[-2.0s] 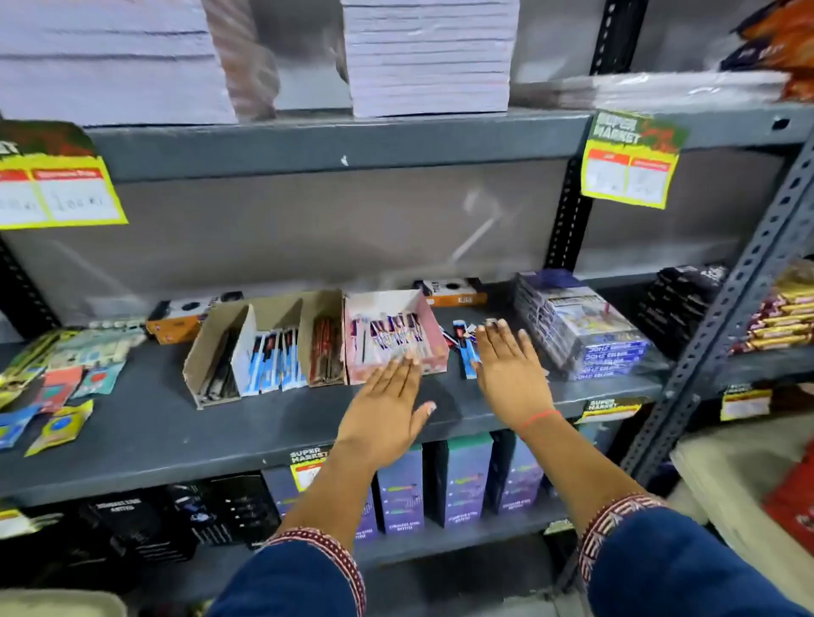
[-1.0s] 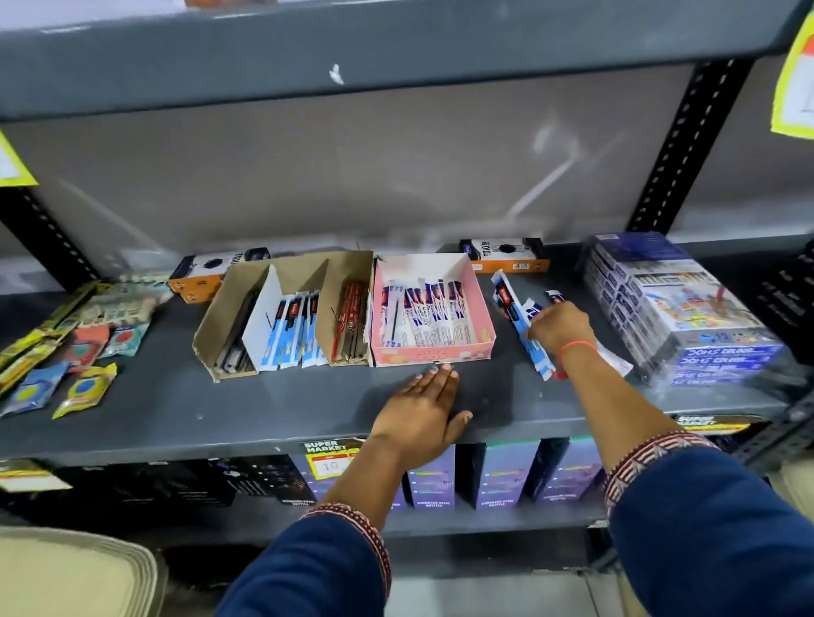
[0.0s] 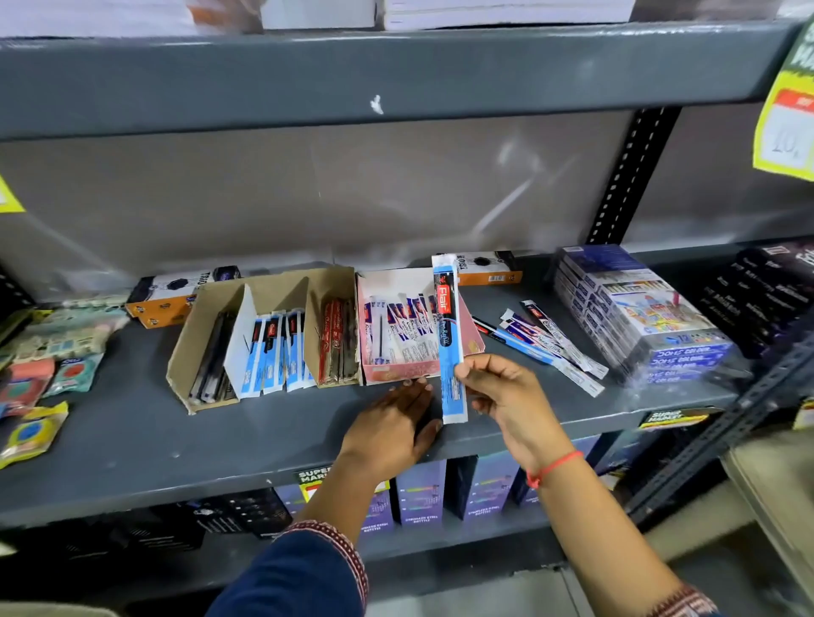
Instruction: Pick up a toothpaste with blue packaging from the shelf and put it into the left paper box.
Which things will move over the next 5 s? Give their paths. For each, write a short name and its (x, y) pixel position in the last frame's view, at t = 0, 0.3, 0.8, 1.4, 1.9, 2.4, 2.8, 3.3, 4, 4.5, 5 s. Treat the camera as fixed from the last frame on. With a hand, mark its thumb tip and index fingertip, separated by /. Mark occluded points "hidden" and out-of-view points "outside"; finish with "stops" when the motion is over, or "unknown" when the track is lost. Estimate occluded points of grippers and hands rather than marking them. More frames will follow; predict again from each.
blue toothpaste packet: (449, 338) (461, 337) (443, 339) (374, 341) (268, 353) stops
blue toothpaste packet: (515, 342) (515, 342) (515, 342) (515, 342) (515, 342) (515, 342) (515, 342) (515, 342) (503, 335) (511, 332) (443, 312)
left hand: (437, 417)/(433, 381) (430, 419)/(422, 379) (390, 424)/(377, 384) (345, 432)/(331, 391) (241, 443)/(226, 406) (240, 448)/(229, 416) (243, 453)/(231, 419) (420, 431)/(412, 392) (462, 417)/(456, 376) (462, 418)/(453, 375) (402, 420)/(392, 382)
right hand: (453, 371)/(457, 375) (463, 369)/(467, 367) (445, 371)/(449, 371) (380, 370)/(383, 371) (281, 365)/(265, 348) (279, 350)/(279, 350) (290, 326)/(283, 325) (448, 313)/(436, 295) (514, 336)/(511, 331) (508, 329)/(503, 328) (440, 317)/(441, 307)

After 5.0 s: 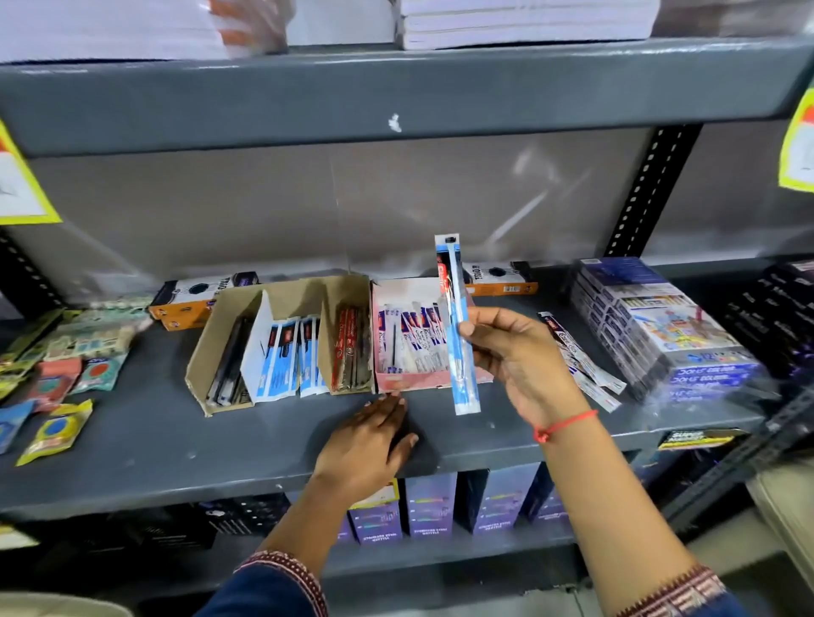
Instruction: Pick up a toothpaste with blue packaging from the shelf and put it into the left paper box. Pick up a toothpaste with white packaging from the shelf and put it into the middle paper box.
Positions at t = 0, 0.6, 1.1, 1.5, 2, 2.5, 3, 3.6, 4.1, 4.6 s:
blue toothpaste packet: (457, 324) (413, 322) (350, 332) (284, 337) (309, 364) (308, 355) stops
white toothpaste packet: (572, 368) (572, 368) (572, 368) (572, 368) (572, 368) (572, 368) (572, 368) (554, 348) (544, 348) (477, 319)
left hand: (413, 431)/(404, 391) (392, 434)/(380, 393) (323, 443)/(312, 400) (250, 449)/(232, 406) (249, 457)/(233, 420) (250, 443)/(231, 405) (398, 437)/(382, 394) (438, 435)/(420, 387) stops
right hand: (454, 328)/(455, 319) (416, 332)/(411, 315) (355, 339)/(357, 318) (303, 324)/(288, 316) (292, 335)/(295, 336) (345, 304)/(345, 304) (500, 333)/(498, 335) (550, 349)/(545, 343) (528, 329)/(523, 321) (481, 317)/(476, 288)

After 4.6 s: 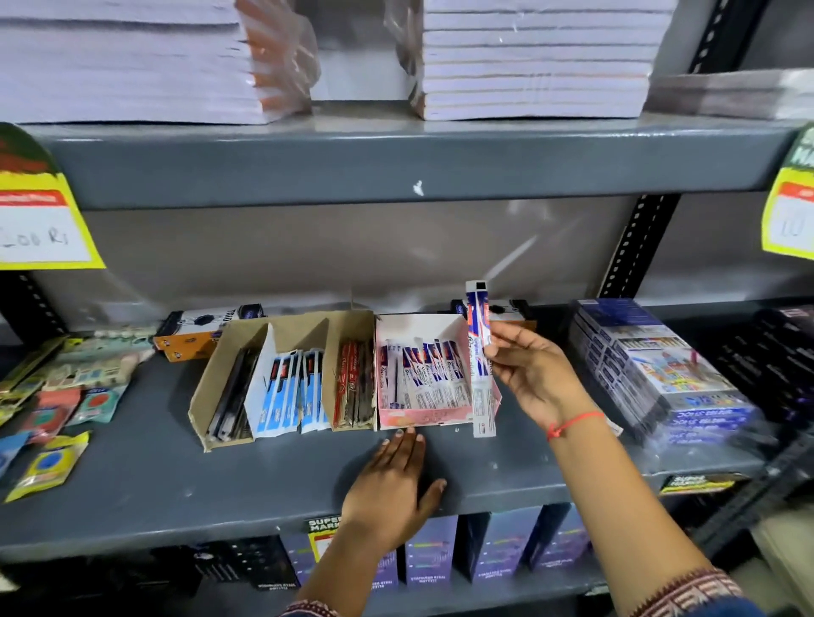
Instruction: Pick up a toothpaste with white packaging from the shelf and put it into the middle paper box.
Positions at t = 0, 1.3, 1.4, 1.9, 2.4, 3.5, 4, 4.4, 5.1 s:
white toothpaste packet: (481, 359) (438, 377) (435, 373) (444, 375) (444, 375) (444, 375) (444, 375) (444, 375) hidden
white toothpaste packet: (574, 405) (574, 405) (574, 405) (574, 405) (551, 395) (478, 370) (464, 367) (459, 373) (456, 373)
left hand: (440, 474)/(418, 425) (417, 485)/(410, 444) (420, 500)/(413, 462) (415, 473)/(409, 429) (411, 470)/(409, 427) (414, 470)/(407, 425) (414, 471)/(409, 426) (414, 475)/(409, 429) (414, 483)/(410, 446)
right hand: (484, 357)/(480, 328) (436, 354)/(435, 351) (441, 355)/(435, 357) (498, 337)/(495, 338) (552, 391)/(547, 388) (476, 362)/(494, 343) (473, 352)/(462, 347) (464, 350)/(459, 355) (593, 391)/(597, 387)

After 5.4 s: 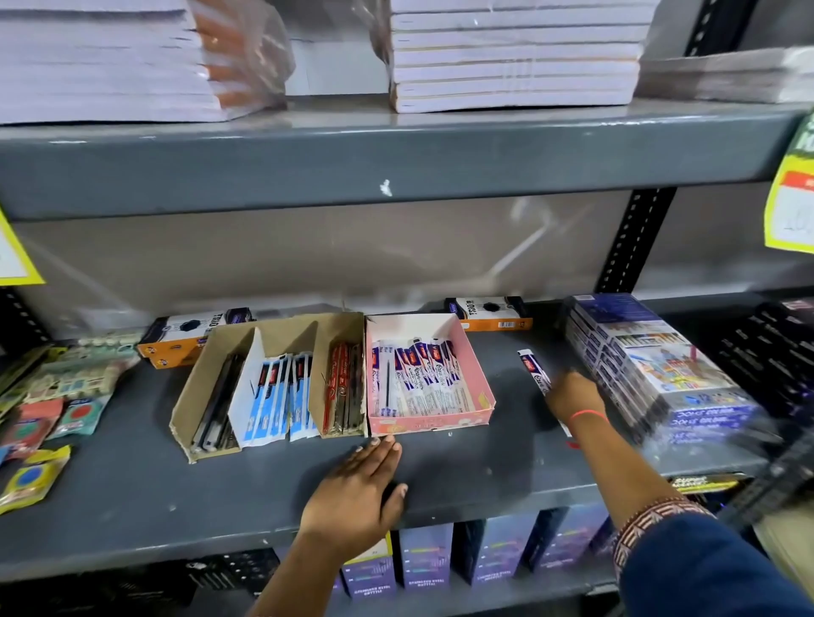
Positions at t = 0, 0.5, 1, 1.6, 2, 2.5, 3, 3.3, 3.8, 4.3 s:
white toothpaste packet: (547, 392) (527, 400) (528, 385) (462, 345) (461, 339) (446, 372) (438, 376) (450, 375) stops
left hand: (403, 480)/(400, 433) (403, 478)/(399, 432) (404, 478)/(400, 432) (404, 477)/(399, 430) (404, 478)/(399, 430) (403, 478)/(401, 432) (400, 477)/(393, 430) (362, 480)/(348, 433) (348, 479)/(334, 433) (347, 479)/(333, 432)
right hand: (563, 394)/(563, 391) (529, 396)/(536, 388) (518, 401)/(534, 393) (459, 375)/(469, 365) (458, 370)/(467, 359) (456, 378)/(446, 371) (437, 373)/(425, 365) (383, 400)/(385, 397) (387, 397)/(390, 373) (416, 376)/(412, 366)

